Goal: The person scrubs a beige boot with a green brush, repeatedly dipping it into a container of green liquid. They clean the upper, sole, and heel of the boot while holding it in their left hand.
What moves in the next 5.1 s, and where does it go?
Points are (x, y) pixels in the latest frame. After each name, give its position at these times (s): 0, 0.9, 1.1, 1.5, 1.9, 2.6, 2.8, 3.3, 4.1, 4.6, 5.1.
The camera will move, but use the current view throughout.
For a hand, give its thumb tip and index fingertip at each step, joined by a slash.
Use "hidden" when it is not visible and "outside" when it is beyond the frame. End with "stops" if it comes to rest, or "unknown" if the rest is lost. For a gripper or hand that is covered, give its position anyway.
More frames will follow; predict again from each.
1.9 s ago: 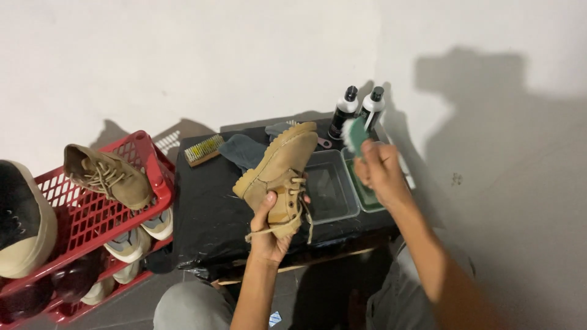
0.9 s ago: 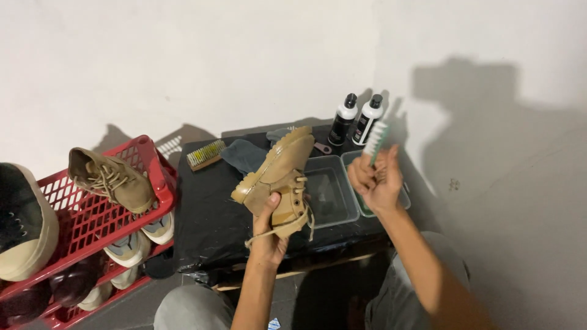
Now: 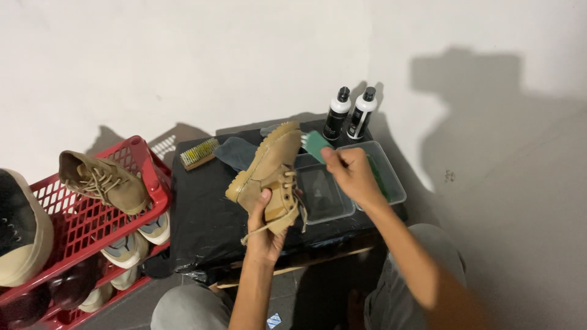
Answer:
green scrubbing brush: (322, 151) (321, 160) (316, 159) (327, 159) (321, 164) (335, 150) (316, 163) (329, 154) (318, 177) (354, 136) (337, 133)
left hand: (269, 188)/(280, 181) (266, 191)/(268, 181) (275, 193)/(273, 182) (280, 192)/(271, 181) (288, 194)/(268, 175) (291, 194)/(265, 175) (292, 196)/(267, 176) (299, 198)/(273, 178) (294, 207)/(273, 185) (282, 196)/(263, 179) (261, 188)/(287, 177)
right hand: (323, 146)/(340, 181) (322, 157)/(334, 188) (320, 155)/(332, 186) (328, 154)/(339, 186) (322, 159)/(335, 192) (336, 148)/(347, 185) (322, 162)/(338, 189) (333, 154)/(351, 181) (320, 178)/(343, 192) (357, 135)/(377, 165) (311, 182)/(323, 158)

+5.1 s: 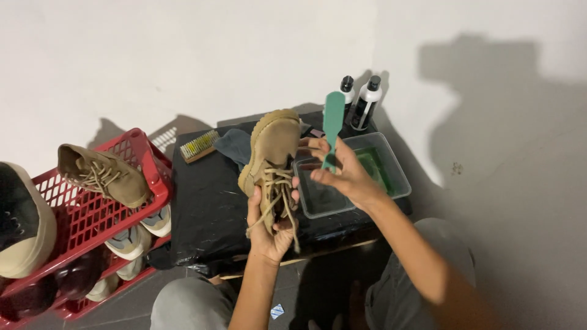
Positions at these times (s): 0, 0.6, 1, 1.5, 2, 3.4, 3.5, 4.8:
beige lace-up boot: (272, 165) (311, 165) (319, 152) (303, 155) (270, 154) (254, 158) (253, 159) (238, 161)
green scrubbing brush: (332, 126) (353, 115) (366, 113) (349, 119) (325, 142) (336, 161) (336, 152) (294, 182)
left hand: (256, 184)/(283, 172) (292, 187)/(310, 210) (288, 190)/(292, 186) (308, 195)/(293, 175) (278, 183)/(258, 164) (239, 184)/(251, 164) (236, 183)/(251, 163) (229, 182)/(245, 168)
right hand: (305, 177)/(318, 152) (312, 157)/(329, 137) (320, 141)/(347, 141) (305, 150)/(334, 145) (329, 150)/(334, 166) (340, 167)/(330, 156) (346, 160)/(333, 145) (301, 196)/(289, 174)

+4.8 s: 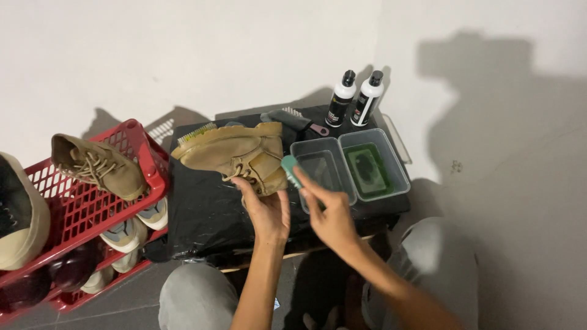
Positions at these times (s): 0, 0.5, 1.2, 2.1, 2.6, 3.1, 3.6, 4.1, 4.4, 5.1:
beige lace-up boot: (240, 156) (236, 156) (248, 157) (261, 151) (269, 151) (278, 150) (270, 150) (280, 152) (288, 152) (281, 154)
green scrubbing brush: (298, 178) (286, 181) (290, 172) (300, 170) (299, 171) (294, 171) (284, 184) (311, 156) (307, 165) (309, 168)
left hand: (231, 177)/(248, 163) (227, 170)/(234, 171) (253, 171)/(245, 165) (294, 193)/(270, 162) (290, 192)/(273, 156) (299, 193)/(287, 164) (293, 188)/(276, 163) (288, 191)/(287, 164) (286, 190)/(290, 164) (276, 192)/(274, 165)
right hand: (305, 192)/(292, 169) (296, 194)/(284, 175) (303, 178)/(291, 156) (307, 180)/(294, 156) (311, 185)/(297, 167) (304, 187)/(290, 167) (300, 198)/(282, 181) (322, 173)/(309, 150) (316, 179)/(303, 162) (321, 183)/(307, 165)

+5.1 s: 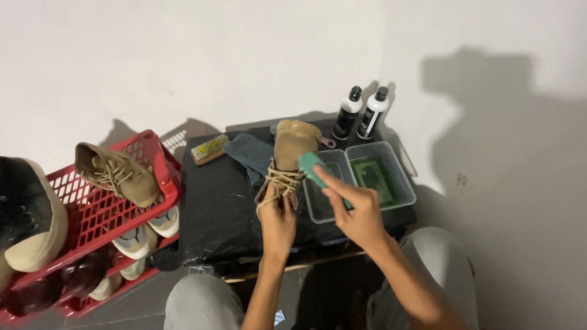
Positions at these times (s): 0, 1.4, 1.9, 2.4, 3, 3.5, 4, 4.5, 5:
beige lace-up boot: (291, 160) (287, 168) (280, 168) (280, 168) (279, 170) (280, 167) (265, 164) (253, 161) (244, 163)
green scrubbing brush: (318, 173) (347, 159) (336, 160) (337, 157) (335, 161) (338, 154) (341, 144) (329, 183) (334, 183)
left hand: (286, 197)/(284, 171) (323, 193)/(295, 183) (323, 189)/(289, 176) (322, 193)/(289, 178) (320, 194)/(289, 179) (311, 198)/(291, 185) (296, 189)/(270, 174) (280, 184)/(254, 169) (278, 181)/(245, 172)
right hand: (329, 188)/(317, 170) (354, 175)/(349, 149) (343, 173)/(337, 147) (345, 174)/(341, 148) (346, 177)/(338, 151) (347, 167)/(340, 142) (346, 155)/(340, 133) (333, 187)/(326, 182) (340, 188)/(333, 181)

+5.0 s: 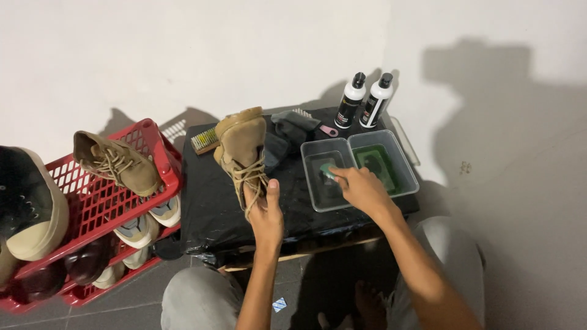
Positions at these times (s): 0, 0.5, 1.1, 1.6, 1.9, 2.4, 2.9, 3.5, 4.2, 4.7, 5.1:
beige lace-up boot: (244, 153) (250, 152) (279, 166) (277, 168) (281, 169) (284, 171) (281, 163) (275, 162) (278, 162) (280, 163) (266, 159)
green scrubbing brush: (335, 175) (335, 174) (340, 157) (327, 159) (326, 158) (329, 157) (330, 156) (329, 159) (326, 158) (341, 157) (325, 160)
left hand: (278, 171)/(245, 162) (273, 175)/(246, 164) (289, 173)/(283, 182) (288, 173)/(281, 184) (290, 174)/(285, 182) (292, 175)/(288, 184) (288, 170)/(286, 181) (283, 169)/(280, 188) (283, 167)/(281, 186) (281, 170)/(277, 171) (265, 166)/(259, 164)
right hand: (341, 179)/(334, 172) (342, 181)/(332, 172) (341, 167)/(336, 154) (333, 170)/(321, 154) (333, 169)/(323, 151) (338, 167)/(326, 150) (338, 167)/(327, 149) (337, 170)/(326, 152) (334, 169)/(323, 150) (348, 168)/(342, 149) (334, 172)/(326, 154)

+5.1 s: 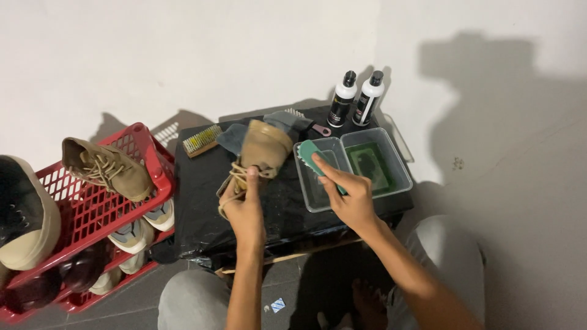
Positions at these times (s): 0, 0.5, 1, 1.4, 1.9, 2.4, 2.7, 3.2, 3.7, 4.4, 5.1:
beige lace-up boot: (257, 161) (267, 156) (259, 156) (253, 156) (247, 158) (246, 156) (255, 161) (256, 160) (257, 157) (266, 156) (277, 158)
green scrubbing brush: (316, 161) (317, 155) (302, 169) (294, 173) (292, 178) (296, 182) (309, 162) (300, 169) (298, 171) (307, 161) (306, 169)
left hand: (256, 169)/(249, 167) (254, 183)/(256, 162) (249, 177)/(254, 160) (239, 174)/(248, 162) (234, 178)/(241, 166) (232, 177)/(239, 166) (242, 175)/(250, 165) (244, 177)/(252, 166) (237, 176)/(248, 162) (268, 178)/(265, 153) (292, 179)/(269, 162)
right hand: (325, 173)/(316, 155) (322, 167)/(312, 145) (310, 181)/(299, 161) (302, 183)/(290, 166) (297, 186)/(284, 173) (303, 192)/(288, 176) (312, 175)/(301, 159) (311, 177)/(295, 165) (306, 180)/(292, 163) (313, 171)/(303, 152) (311, 179)/(300, 163)

